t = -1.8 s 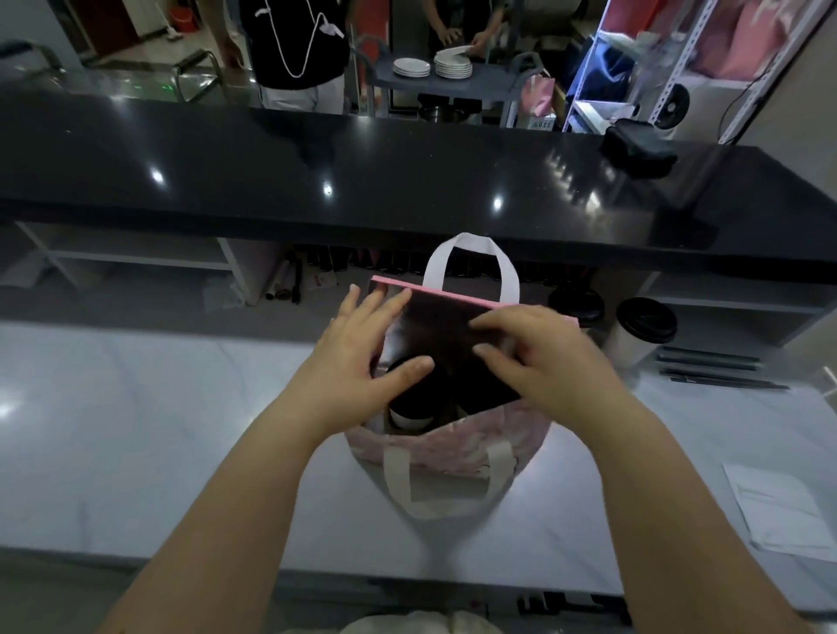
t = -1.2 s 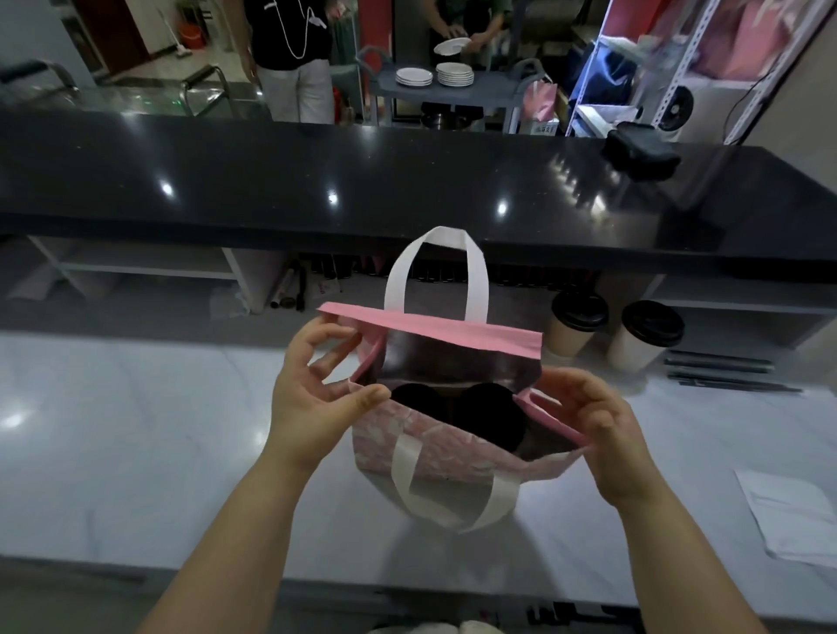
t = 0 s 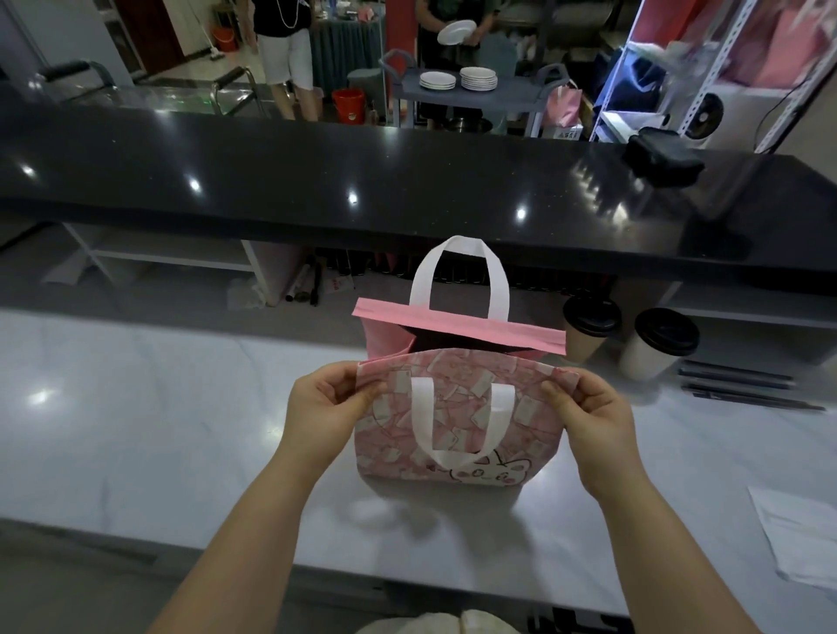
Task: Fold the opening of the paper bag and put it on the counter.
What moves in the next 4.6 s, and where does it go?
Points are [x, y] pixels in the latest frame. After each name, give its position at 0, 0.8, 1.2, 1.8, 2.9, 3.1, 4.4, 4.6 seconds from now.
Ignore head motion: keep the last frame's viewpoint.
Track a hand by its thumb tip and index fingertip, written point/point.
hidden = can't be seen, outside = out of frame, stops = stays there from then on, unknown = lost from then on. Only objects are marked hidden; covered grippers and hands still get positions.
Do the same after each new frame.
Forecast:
left hand: [385, 387]/[385, 363] [390, 358]/[389, 342] [388, 340]/[371, 322] [402, 340]/[392, 307] [392, 363]/[389, 340] [399, 344]/[386, 326] [400, 332]/[414, 324] [391, 332]/[407, 329]
right hand: [543, 385]/[543, 377] [542, 361]/[547, 361] [541, 348]/[548, 338] [549, 348]/[564, 327] [552, 363]/[555, 344] [545, 350]/[561, 323] [548, 338]/[535, 336] [556, 339]/[539, 340]

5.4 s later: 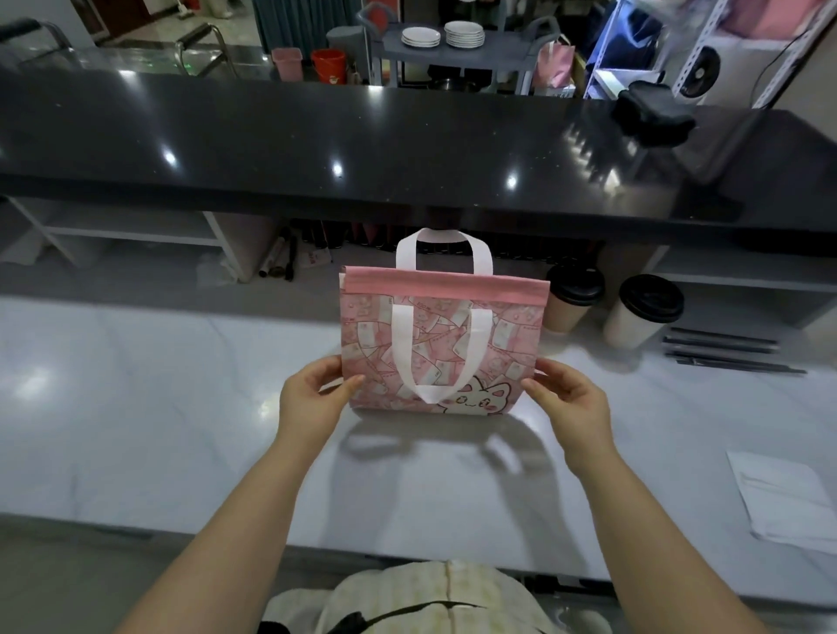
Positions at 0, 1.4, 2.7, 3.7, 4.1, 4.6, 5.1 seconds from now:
pink cat-print bag with white handles: [441, 342] [438, 345] [395, 340] outside outside outside hidden
left hand: [362, 377]/[356, 358] [354, 402]/[346, 382] [301, 350]/[301, 344] outside unknown
right hand: [524, 382]/[531, 360] [524, 412]/[524, 400] [466, 383]/[467, 377] outside outside outside outside

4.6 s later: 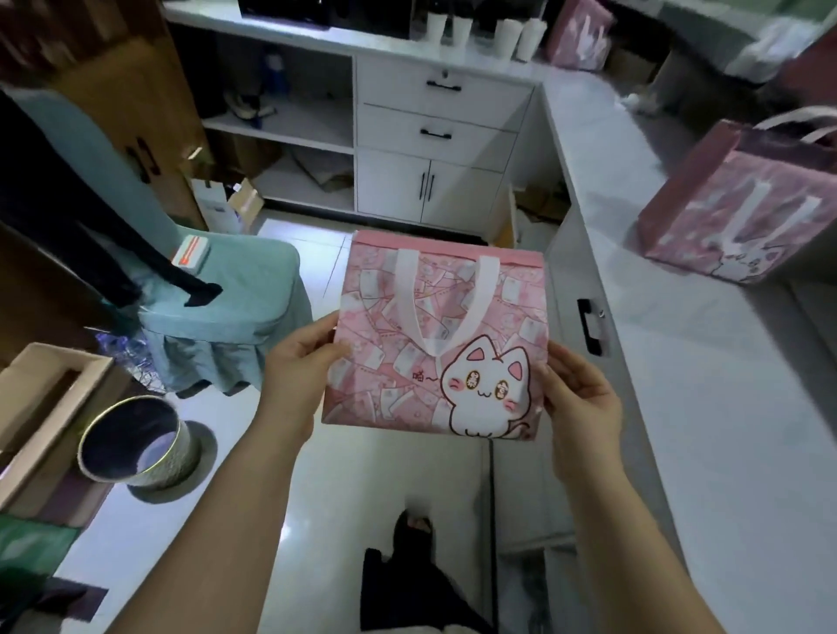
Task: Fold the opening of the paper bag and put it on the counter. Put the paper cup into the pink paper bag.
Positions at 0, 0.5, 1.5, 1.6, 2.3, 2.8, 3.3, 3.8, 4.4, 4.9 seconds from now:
pink cat-print bag with white handles: [438, 336] [543, 34] outside outside outside outside outside stops
pink cat-print bag with white handles: [739, 203] [739, 203] [739, 203] [739, 203] [739, 203] [739, 203] [739, 203] [739, 203] [727, 214] [733, 222]
left hand: [350, 349]/[358, 310] [460, 47]/[463, 6] outside outside outside outside outside outside [788, 111]/[799, 99] [744, 145]/[725, 140]
right hand: [535, 366]/[543, 344] [621, 69]/[633, 49] outside outside outside outside outside outside outside outside

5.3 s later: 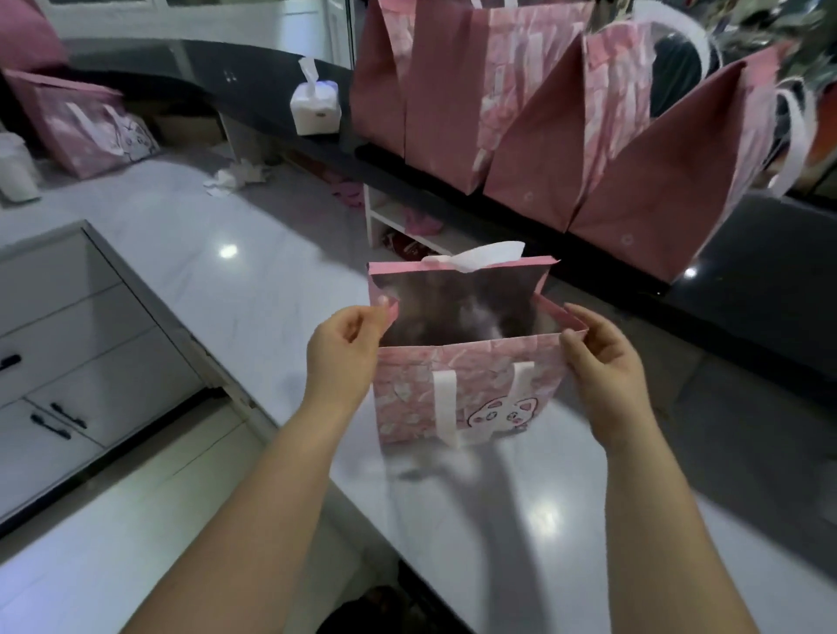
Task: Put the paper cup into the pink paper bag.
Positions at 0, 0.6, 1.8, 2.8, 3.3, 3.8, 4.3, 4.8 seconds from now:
pink cat-print bag with white handles: [468, 356] [460, 371] outside hidden hidden hidden hidden hidden
left hand: [386, 297]/[391, 330] [364, 377]/[364, 366] [553, 582]/[597, 578] unknown
right hand: [562, 331]/[563, 311] [546, 391]/[555, 380] outside unknown

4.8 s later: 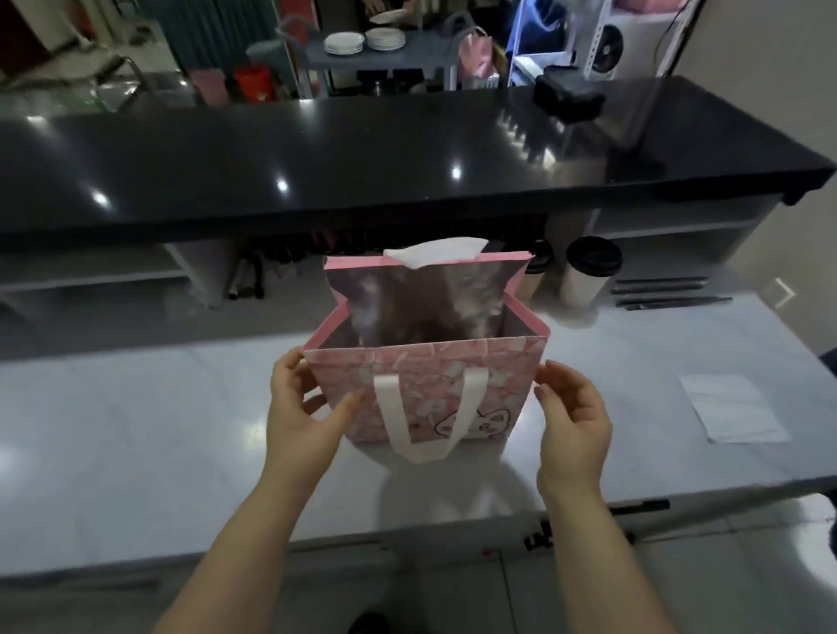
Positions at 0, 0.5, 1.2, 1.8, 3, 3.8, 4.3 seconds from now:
brown paper cup with black lid: [535, 268] [535, 268] [525, 271] [508, 284] [430, 193] [421, 339] [390, 361]
left hand: [366, 387]/[319, 347] [360, 244]/[347, 212] [517, 241]/[538, 222] [502, 255]/[518, 247] [373, 262]/[377, 242] [379, 370]/[388, 255] [370, 396]/[379, 273]
right hand: [539, 388]/[545, 366] [547, 267]/[558, 236] [550, 254]/[537, 223] [510, 282]/[510, 247] [422, 198]/[409, 122] [397, 360]/[369, 294] [374, 378]/[360, 319]

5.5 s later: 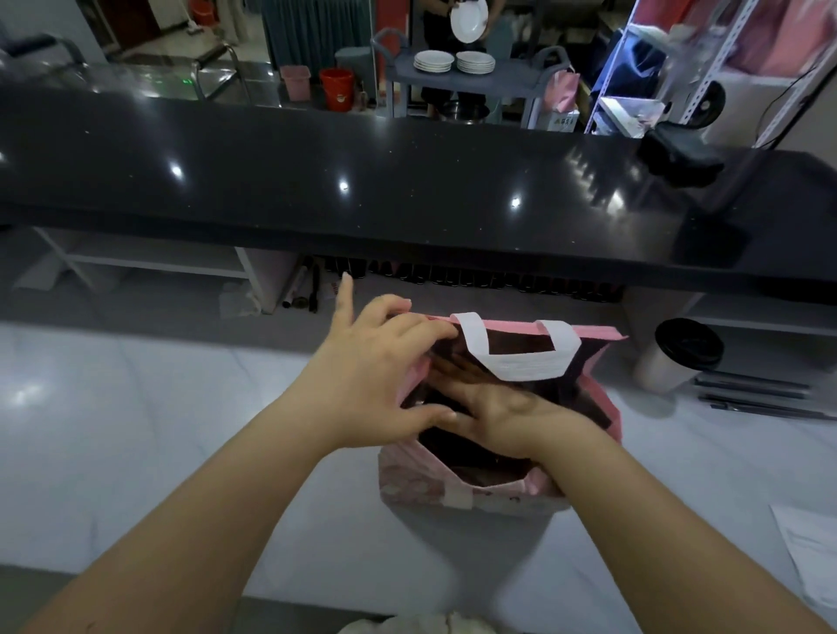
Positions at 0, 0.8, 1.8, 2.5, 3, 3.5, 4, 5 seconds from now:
pink cat-print bag with white handles: [494, 425] [490, 405] [490, 405] [490, 405] [490, 405] [490, 405] [500, 416] [501, 406]
white paper cup with black lid: [677, 354] [677, 354] [677, 354] [682, 363] [758, 319] [686, 273] [592, 343] [518, 389]
left hand: [455, 415]/[455, 333] [705, 313]/[691, 291] [654, 406]/[641, 369] [671, 378]/[662, 340] [684, 313]/[694, 258] [531, 367]/[543, 337] [521, 405]/[519, 320] [524, 460]/[493, 314]
right hand: [428, 410]/[416, 360] [701, 349]/[686, 319] [684, 395]/[716, 340] [672, 377]/[701, 324] [734, 351]/[782, 263] [692, 326]/[710, 190] [586, 371]/[592, 274] [525, 411]/[515, 338]

